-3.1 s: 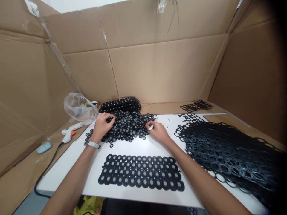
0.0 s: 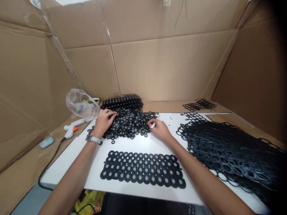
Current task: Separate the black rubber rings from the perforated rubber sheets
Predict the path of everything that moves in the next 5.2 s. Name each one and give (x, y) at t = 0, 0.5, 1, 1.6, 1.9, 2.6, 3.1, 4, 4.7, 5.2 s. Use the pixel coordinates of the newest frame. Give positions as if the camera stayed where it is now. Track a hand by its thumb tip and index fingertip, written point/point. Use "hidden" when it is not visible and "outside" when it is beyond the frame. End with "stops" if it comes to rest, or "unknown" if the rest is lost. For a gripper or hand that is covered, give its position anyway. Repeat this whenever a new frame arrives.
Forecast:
left hand: (116, 114)/(117, 113) (115, 114)/(116, 114) (115, 115)/(116, 115) (115, 115)/(117, 115) (115, 115)/(117, 115) (113, 116)/(115, 115) (112, 115)/(114, 115) (110, 116)/(112, 117) (113, 114)/(114, 115) (117, 114)/(119, 114)

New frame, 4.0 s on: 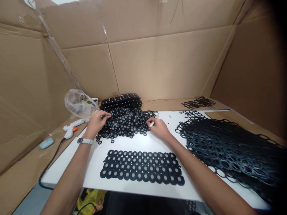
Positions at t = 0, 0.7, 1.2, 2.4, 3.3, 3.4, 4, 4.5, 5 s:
left hand: (108, 116)/(111, 117) (111, 113)/(113, 114) (116, 114)/(117, 114) (115, 114)/(116, 115) (111, 118)/(112, 118) (110, 118)/(112, 117) (111, 117)/(112, 116) (111, 113)/(112, 111) (114, 114)/(116, 112)

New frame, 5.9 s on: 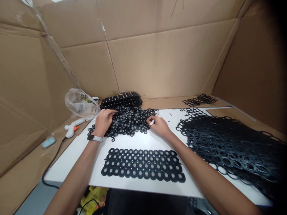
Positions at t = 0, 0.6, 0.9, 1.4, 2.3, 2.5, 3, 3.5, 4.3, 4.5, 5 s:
left hand: (113, 113)/(117, 113) (110, 113)/(111, 114) (112, 114)/(114, 113) (112, 114)/(113, 114) (108, 114)/(110, 114) (110, 110)/(111, 110) (114, 110)/(116, 110) (116, 111)/(117, 111) (116, 112)/(118, 111) (116, 113)/(120, 110) (116, 114)/(120, 111)

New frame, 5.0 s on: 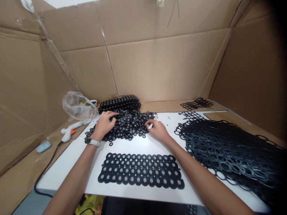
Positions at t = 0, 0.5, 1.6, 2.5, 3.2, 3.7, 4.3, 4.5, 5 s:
left hand: (114, 117)/(119, 114) (114, 117)/(118, 115) (114, 117)/(117, 115) (109, 116)/(113, 114) (107, 120)/(109, 119) (109, 121)/(110, 120) (107, 121)/(107, 121) (106, 118)/(106, 118) (111, 115)/(112, 115)

